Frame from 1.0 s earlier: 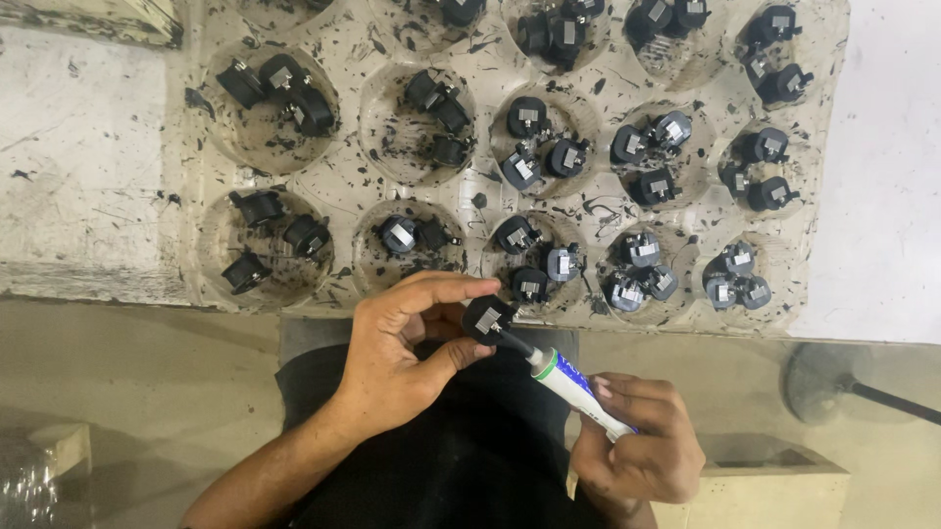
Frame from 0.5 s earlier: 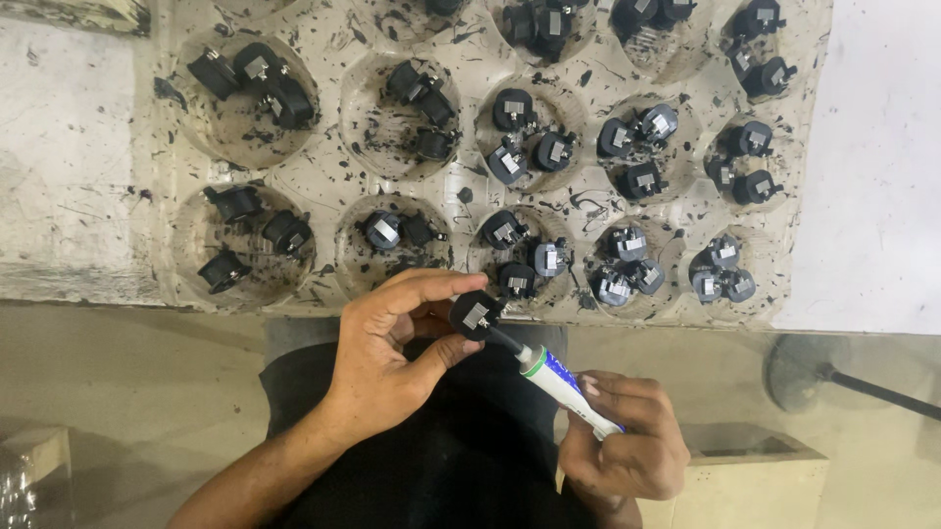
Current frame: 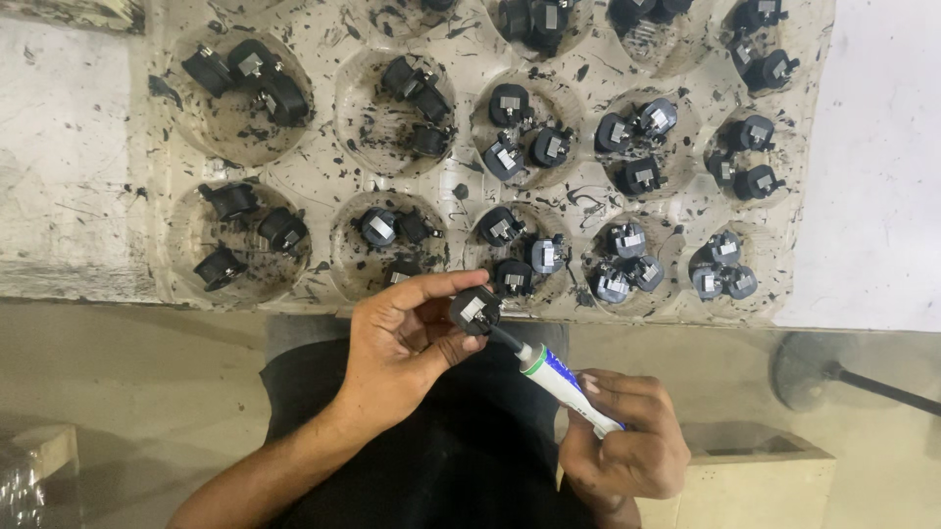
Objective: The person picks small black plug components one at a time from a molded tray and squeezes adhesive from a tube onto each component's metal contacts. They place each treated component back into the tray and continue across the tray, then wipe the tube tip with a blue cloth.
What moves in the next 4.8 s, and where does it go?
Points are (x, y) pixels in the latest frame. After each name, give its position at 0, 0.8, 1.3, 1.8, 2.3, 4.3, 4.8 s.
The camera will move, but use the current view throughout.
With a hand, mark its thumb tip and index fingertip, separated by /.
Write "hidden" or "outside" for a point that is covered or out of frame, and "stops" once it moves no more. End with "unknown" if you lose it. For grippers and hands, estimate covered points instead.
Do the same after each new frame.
small black plug component: (473, 310) (497, 343) (492, 345) (616, 152) (660, 47) stops
white and blue adhesive tube: (559, 382) (573, 385) (573, 388) (704, 409) (705, 401) (500, 383) (125, 270)
left hand: (478, 342)/(479, 279) (487, 365)/(501, 315) (473, 355)/(497, 317) (587, 178)/(613, 125) (638, 67)/(675, 28) unknown
right hand: (582, 386)/(613, 435) (596, 388)/(626, 445) (597, 389)/(633, 444) (723, 417)/(750, 454) (714, 410)/(738, 447) (511, 391)/(556, 424) (178, 287)/(245, 305)

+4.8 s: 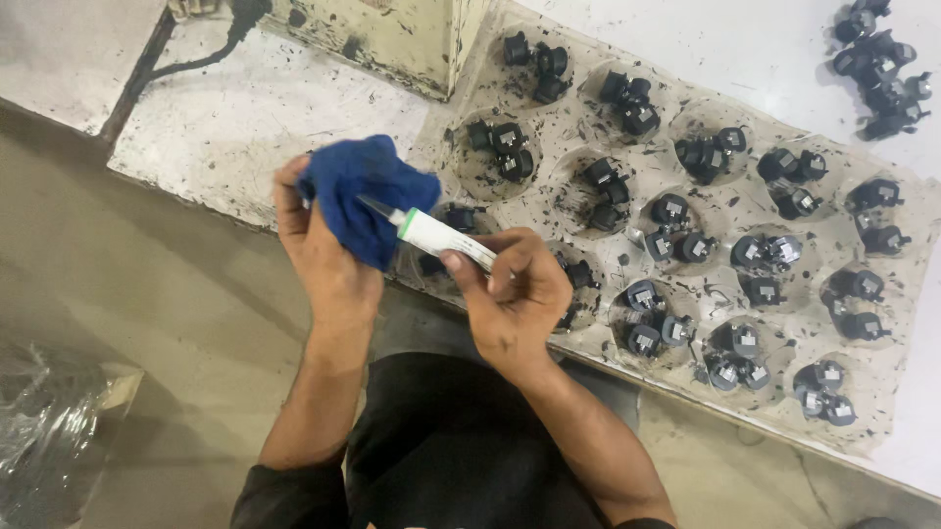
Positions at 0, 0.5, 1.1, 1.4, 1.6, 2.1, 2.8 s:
white and blue adhesive tube: (438, 238) (430, 260) (457, 285) (464, 302) (476, 311) (494, 313) (515, 324)
blue cloth: (365, 191) (386, 224) (409, 233) (423, 251) (434, 256) (451, 267) (474, 289)
left hand: (329, 178)/(313, 159) (363, 244)/(364, 206) (414, 288)/(423, 258) (410, 299)/(418, 275) (423, 308)/(424, 290) (446, 325)/(441, 300) (487, 358)/(474, 326)
right hand: (458, 259)/(500, 283) (440, 273)/(482, 277) (461, 292)/(494, 285) (472, 326)/(513, 303) (489, 334)/(530, 303) (521, 326)/(544, 292) (545, 314)/(554, 294)

